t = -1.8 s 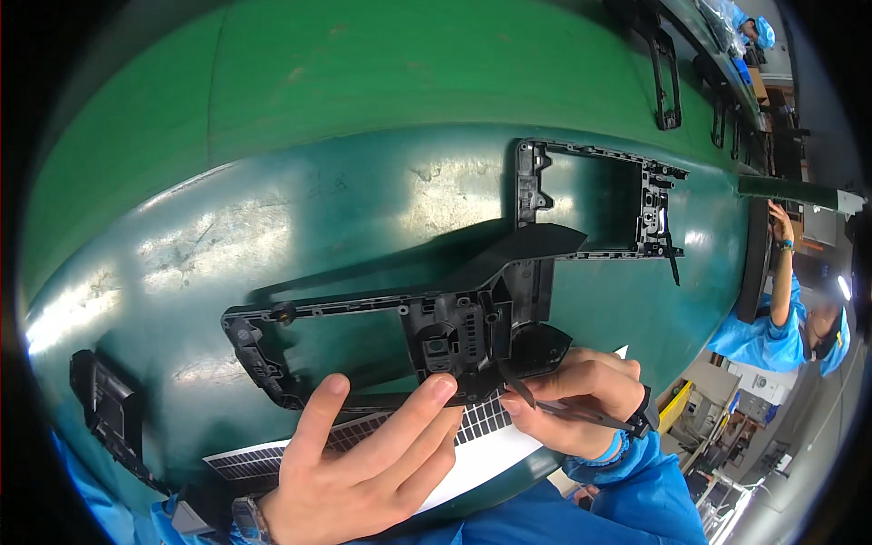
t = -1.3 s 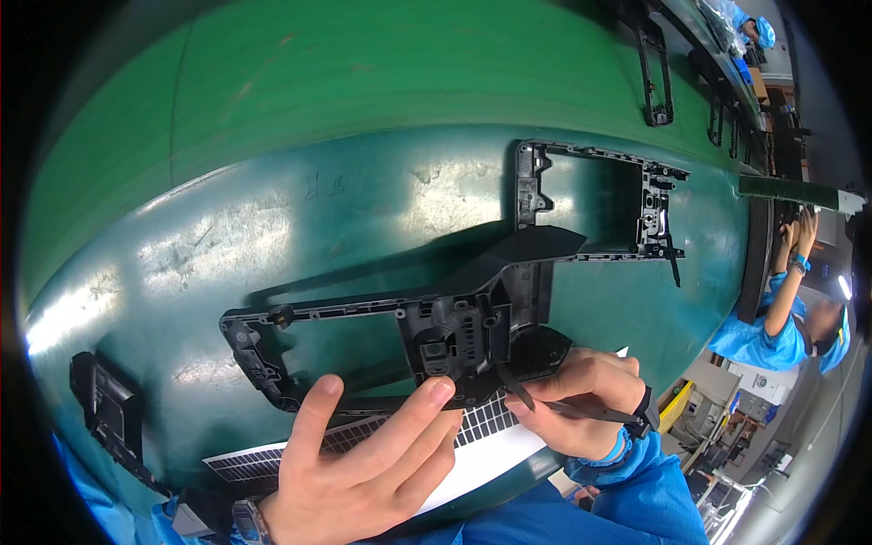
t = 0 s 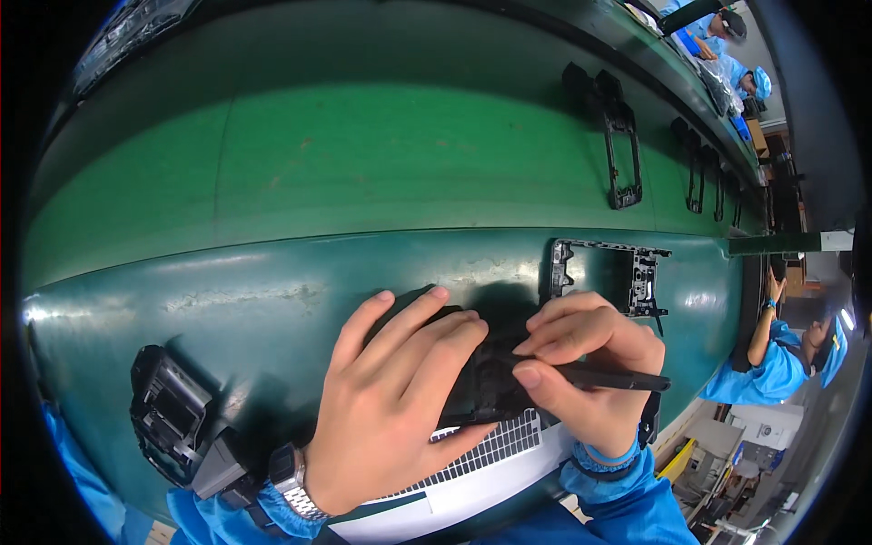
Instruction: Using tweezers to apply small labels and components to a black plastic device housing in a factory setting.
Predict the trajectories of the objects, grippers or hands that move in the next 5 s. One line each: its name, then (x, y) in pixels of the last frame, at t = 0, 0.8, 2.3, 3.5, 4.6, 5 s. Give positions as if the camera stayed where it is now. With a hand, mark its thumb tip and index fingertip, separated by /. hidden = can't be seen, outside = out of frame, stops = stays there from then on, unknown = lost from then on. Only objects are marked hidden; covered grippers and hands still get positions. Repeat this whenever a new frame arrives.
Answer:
black tweezers: (593, 376) (578, 376) (648, 400) (587, 421) (582, 429) (635, 419)
black plastic housing: (456, 361) (439, 384) (282, 64) (214, 138) stops
left hand: (486, 420)/(476, 330) (476, 429)/(463, 341) (385, 64)/outside (474, 460)/(490, 436) (477, 462)/(492, 441) (465, 489)/(493, 464)
right hand: (508, 369)/(540, 355) (500, 369)/(526, 356) (624, 396)/(622, 377) (544, 424)/(551, 406) (539, 432)/(545, 416) (582, 436)/(590, 407)

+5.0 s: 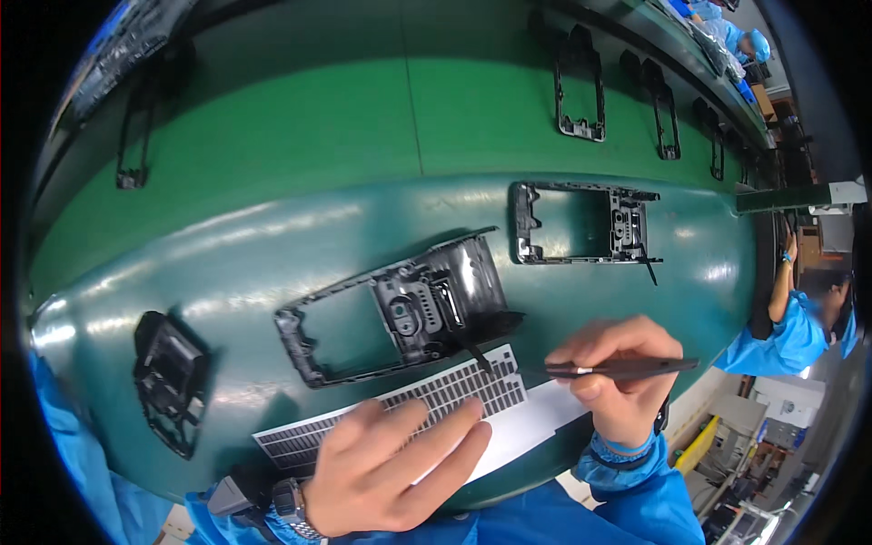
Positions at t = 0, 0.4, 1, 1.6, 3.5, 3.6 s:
black tweezers: (621, 368) (527, 284) (514, 301) (512, 306) (501, 307) (501, 308)
black plastic housing: (398, 311) (400, 340) (408, 350) (412, 351) (398, 351) (399, 352)
left hand: (445, 451)/(467, 420) (410, 391)/(382, 287) (420, 401)/(394, 302) (422, 404)/(406, 325) (406, 400)/(409, 320) (409, 400)/(408, 321)
right hand: (559, 387)/(569, 355) (447, 306)/(459, 278) (446, 321)/(461, 293) (447, 326)/(463, 296) (437, 320)/(445, 298) (437, 320)/(445, 298)

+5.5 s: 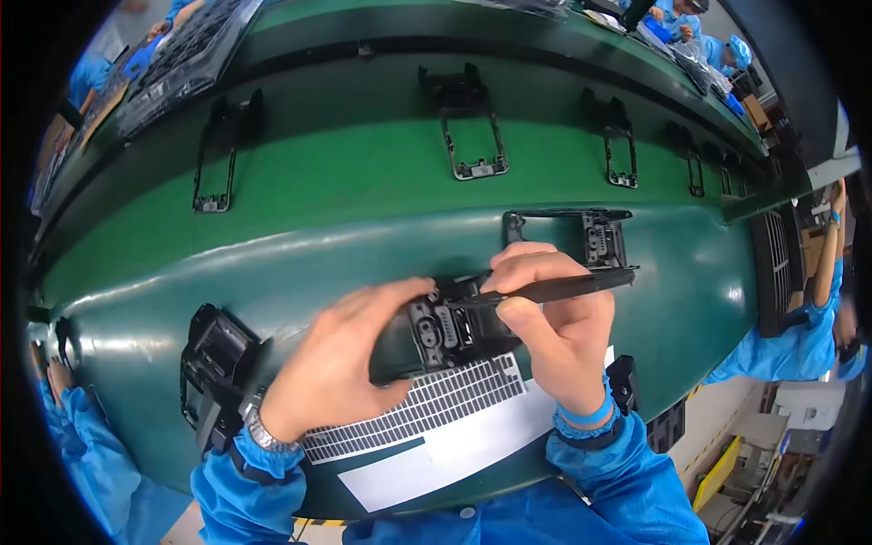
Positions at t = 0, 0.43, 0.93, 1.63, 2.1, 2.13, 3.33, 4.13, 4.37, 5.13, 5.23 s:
black tweezers: (552, 289) (505, 287) (508, 290) (513, 297) (523, 295) (535, 299) (617, 320) (613, 323) (595, 371) (536, 370) (537, 371)
black plastic housing: (429, 331) (418, 342) (426, 342) (435, 343) (405, 329) (411, 324) (208, 160) (179, 192) stops
black plastic housing: (467, 123) (467, 123) (467, 123) (467, 123) (467, 123) (467, 123) (467, 123) (249, 130) (383, 204) (455, 319) (462, 323)
left hand: (399, 371)/(416, 274) (415, 387)/(416, 301) (424, 387)/(428, 303) (426, 385)/(428, 322) (374, 374)/(380, 314) (375, 372)/(380, 312) (223, 206)/(184, 148) (274, 145)/(222, 103) (382, 273)/(376, 149) (445, 376)/(450, 265) (445, 378)/(452, 268)
right hand: (494, 309)/(500, 282) (460, 305)/(467, 285) (459, 312)/(468, 291) (454, 314)/(464, 294) (485, 300)/(487, 286) (497, 304)/(498, 290) (611, 313)/(601, 305) (607, 317)/(598, 309) (554, 374)/(558, 359) (492, 375)/(492, 359) (493, 375)/(494, 360)

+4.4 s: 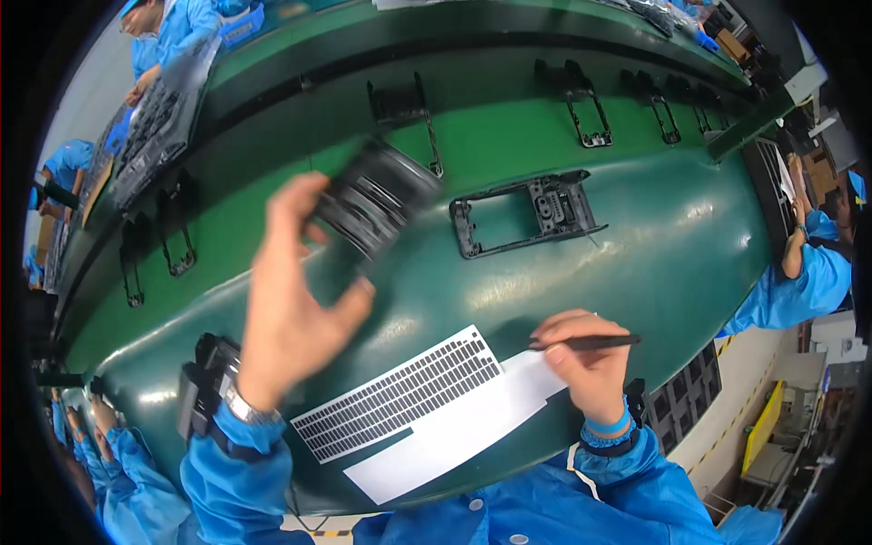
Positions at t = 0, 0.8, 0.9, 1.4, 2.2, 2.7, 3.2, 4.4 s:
black tweezers: (586, 342) (527, 349) (528, 351) (530, 355) (528, 354) (528, 351) (531, 334) (500, 263)
black plastic housing: (357, 218) (443, 304) (449, 306) (455, 314) (449, 312) (447, 312) (447, 307) (461, 327)
left hand: (353, 282)/(317, 174) (441, 370)/(419, 262) (441, 371)/(421, 264) (445, 369)/(425, 268) (438, 373)/(423, 265) (438, 373)/(422, 266) (445, 368)/(422, 262) (453, 356)/(424, 275)
right hand: (543, 351)/(545, 335) (486, 361)/(483, 346) (487, 361)/(484, 346) (490, 367)/(486, 350) (486, 366)/(486, 349) (488, 365)/(485, 349) (486, 356)/(492, 331) (458, 282)/(469, 264)

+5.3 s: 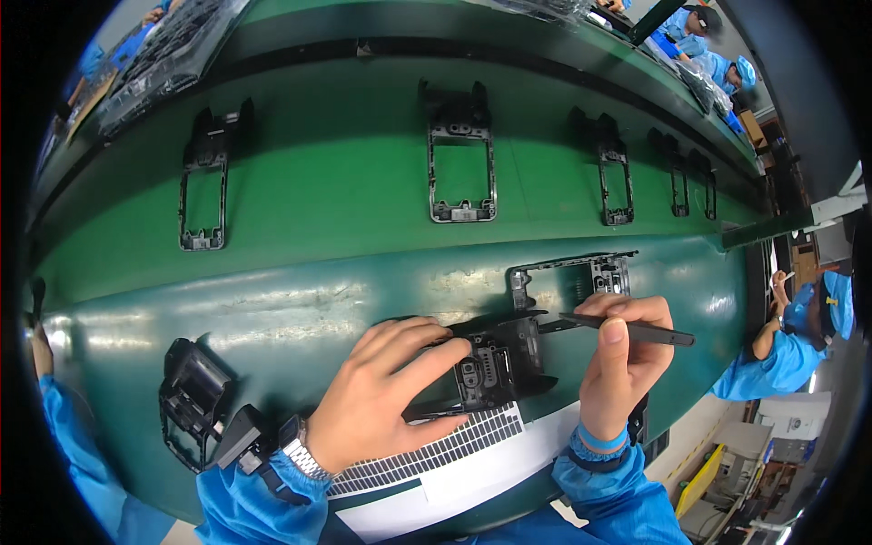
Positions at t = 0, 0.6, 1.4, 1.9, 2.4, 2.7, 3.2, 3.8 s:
black tweezers: (629, 330) (648, 341) (569, 417) (528, 406) (545, 410) (558, 408) (543, 409) (556, 405)
black plastic housing: (463, 371) (275, 95) (237, 142) (213, 181) stops
black plastic housing: (211, 177) (211, 177) (256, 182) (448, 354) (464, 362) (471, 360) (461, 359) (469, 359)
left hand: (456, 413)/(456, 347) (300, 123)/(244, 83) (272, 301)/(204, 182) (433, 410)/(437, 316) (444, 412)/(449, 314) (454, 408)/(462, 310) (437, 411)/(444, 313) (450, 410)/(457, 312)
right hand: (598, 322)/(611, 316) (638, 325)/(633, 316) (526, 419)/(533, 402) (489, 411)/(494, 391) (498, 414)/(501, 396) (508, 412)/(510, 395) (495, 412)/(498, 395) (505, 411)/(509, 392)

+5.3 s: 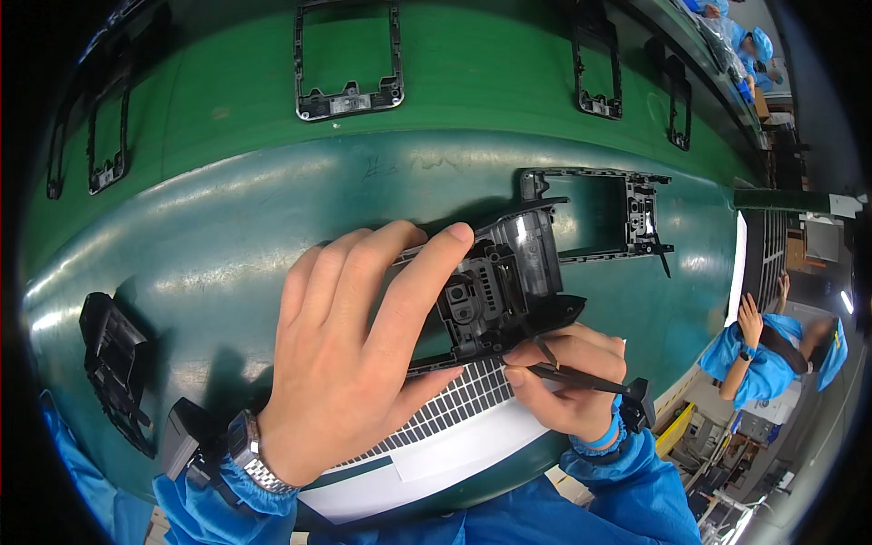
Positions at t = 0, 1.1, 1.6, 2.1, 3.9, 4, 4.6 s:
black tweezers: (572, 377) (550, 259) (565, 261) (574, 271) (682, 267) (688, 275) (487, 420)
black plastic housing: (456, 297) (396, 338) (396, 341) (414, 338) (100, 79) stops
black plastic housing: (349, 54) (349, 54) (349, 54) (349, 54) (135, 84) (122, 89) (360, 299)
left hand: (433, 370)/(453, 232) (424, 374)/(395, 264) (424, 376)/(401, 269) (431, 376)/(416, 262) unknown
right hand: (508, 371)/(512, 352) (463, 274)/(484, 247) (471, 270)/(494, 243) (482, 271)/(505, 249) (671, 247)/(660, 232) (666, 253)/(658, 236) (420, 422)/(412, 401)

